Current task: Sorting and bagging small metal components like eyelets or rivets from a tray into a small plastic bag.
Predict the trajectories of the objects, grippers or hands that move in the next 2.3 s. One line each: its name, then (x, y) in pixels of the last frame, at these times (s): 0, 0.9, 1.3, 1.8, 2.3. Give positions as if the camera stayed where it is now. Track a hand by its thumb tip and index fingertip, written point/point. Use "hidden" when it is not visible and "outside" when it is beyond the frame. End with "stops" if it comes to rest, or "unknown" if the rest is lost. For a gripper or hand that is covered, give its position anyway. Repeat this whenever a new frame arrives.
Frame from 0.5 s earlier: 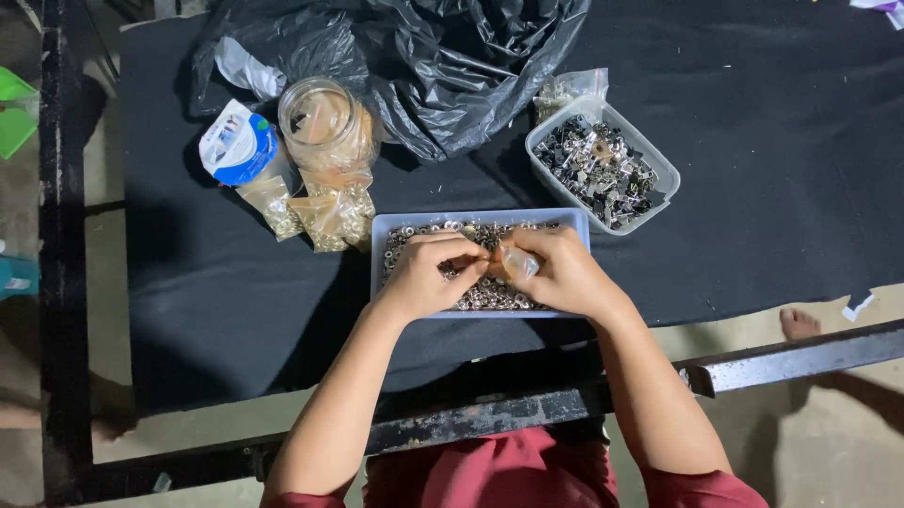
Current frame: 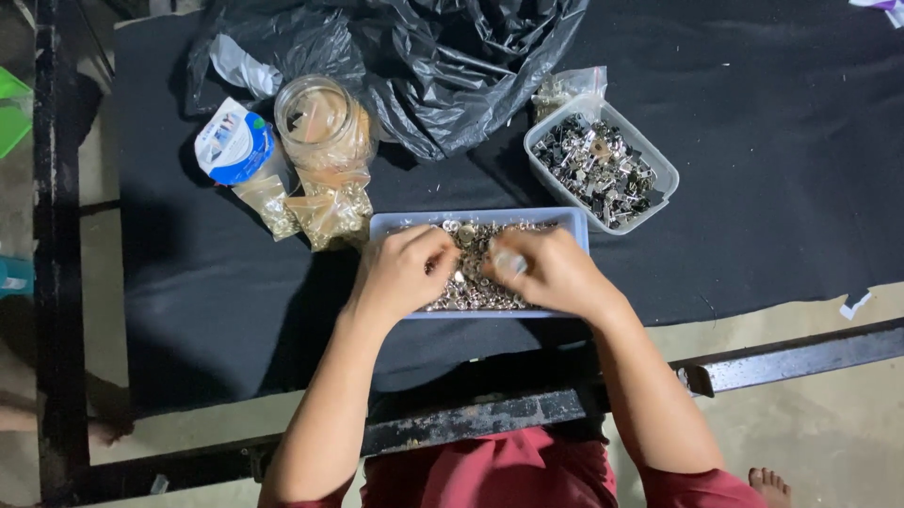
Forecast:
left hand: (452, 249)/(452, 255) (449, 257)/(456, 258) (458, 263)/(456, 264) (470, 269)/(464, 269) (451, 261)/(440, 266)

